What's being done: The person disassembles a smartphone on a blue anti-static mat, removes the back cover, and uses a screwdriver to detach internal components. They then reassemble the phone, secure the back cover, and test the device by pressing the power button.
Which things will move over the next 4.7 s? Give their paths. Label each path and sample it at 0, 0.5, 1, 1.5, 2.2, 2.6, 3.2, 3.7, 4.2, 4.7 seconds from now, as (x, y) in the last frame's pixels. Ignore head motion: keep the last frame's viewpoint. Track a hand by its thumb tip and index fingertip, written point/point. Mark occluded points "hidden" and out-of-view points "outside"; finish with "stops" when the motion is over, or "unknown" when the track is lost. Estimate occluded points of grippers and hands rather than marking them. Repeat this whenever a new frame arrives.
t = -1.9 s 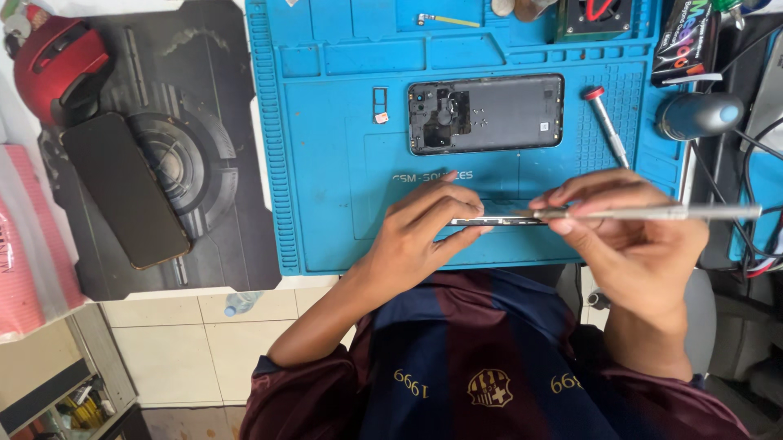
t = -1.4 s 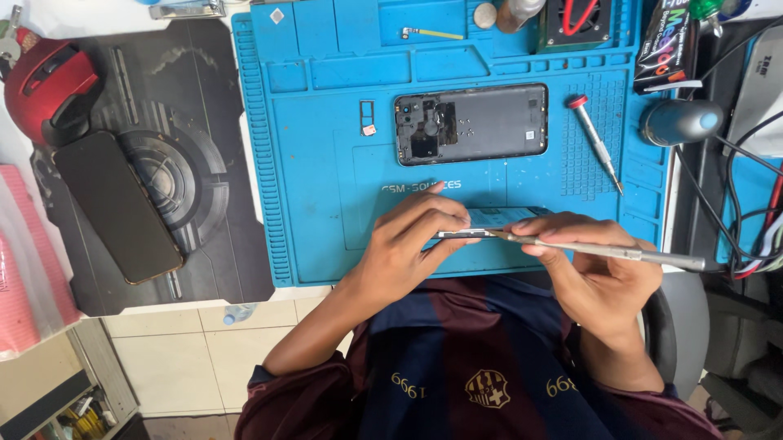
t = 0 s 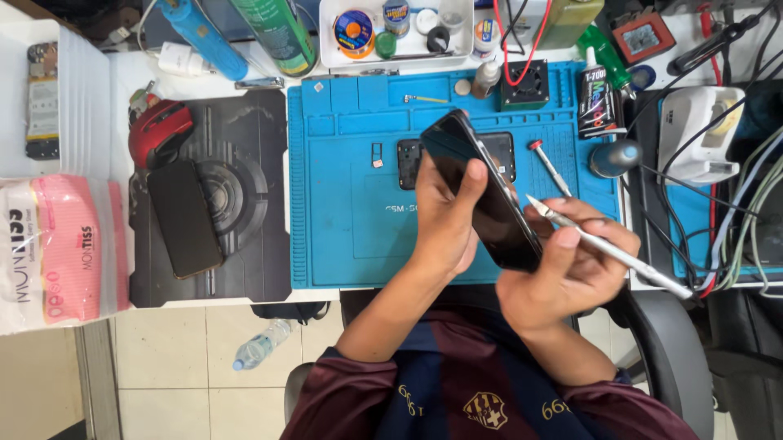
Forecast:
black smartphone body without back cover: (482, 189) (508, 195) (499, 181) (497, 180) (493, 180) stops
silver precision craft knife: (608, 247) (640, 247) (600, 269) (593, 269) (591, 272) (592, 272) (589, 271) (583, 271) stops
left hand: (480, 166)/(465, 118) (502, 155)/(517, 114) (502, 152)/(505, 113) (498, 154)/(505, 114) (495, 154)/(503, 117) (495, 155)/(503, 118) (492, 154)/(502, 122) (491, 156)/(502, 124) (493, 157)/(504, 127) (492, 159)/(506, 129)
right hand: (573, 223)/(590, 219) (562, 204)/(595, 207) (546, 208)/(572, 217) (541, 216)/(568, 221) (541, 217)/(564, 222) (539, 217)/(565, 222) (537, 215)/(559, 222) stops

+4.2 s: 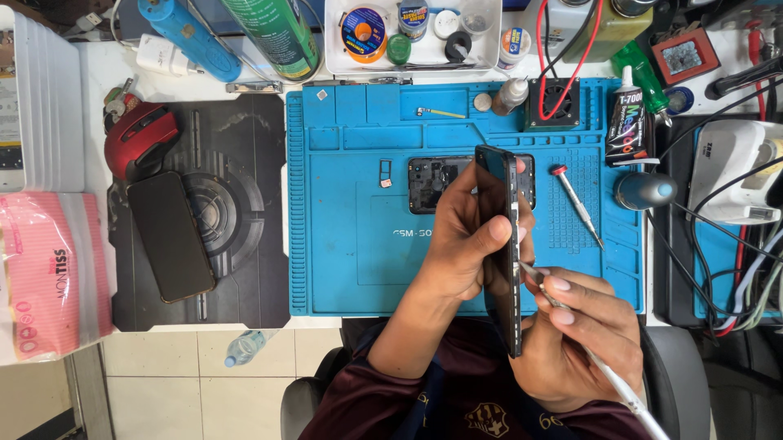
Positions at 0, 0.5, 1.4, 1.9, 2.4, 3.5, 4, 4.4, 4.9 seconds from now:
black smartphone body without back cover: (500, 249) (501, 252) (502, 250) (502, 251) (504, 253) (508, 257) (506, 248) (498, 244) (490, 236)
silver precision craft knife: (597, 361) (595, 362) (606, 359) (612, 357) (612, 344) (625, 329) (632, 355) (606, 367) (586, 366)
left hand: (505, 226)/(516, 179) (504, 228)/(519, 183) (504, 229)/(517, 184) (506, 229)/(517, 189) (504, 228)/(531, 183) (512, 230)/(541, 189) (515, 225)/(517, 186) (507, 230)/(496, 191) (497, 243)/(475, 178)
right hand: (546, 287)/(572, 305) (545, 287)/(573, 307) (548, 284)/(577, 305) (550, 283)/(577, 300) (545, 282)/(581, 300) (555, 281)/(592, 298) (558, 288)/(598, 300) (550, 292)/(576, 307) (541, 312)/(577, 314)

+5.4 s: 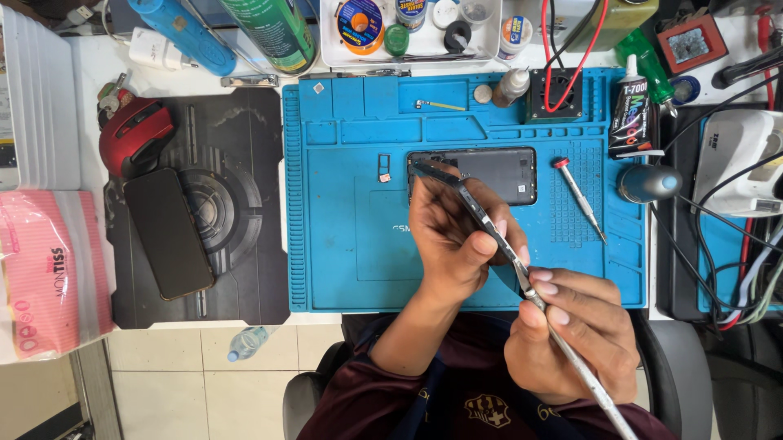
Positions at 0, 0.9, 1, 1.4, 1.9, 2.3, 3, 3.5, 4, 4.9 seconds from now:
left hand: (488, 243)/(463, 174) (489, 253)/(458, 178) (488, 253)/(457, 178) (488, 254)/(459, 182) (487, 253)/(458, 183) (490, 256)/(461, 189) stops

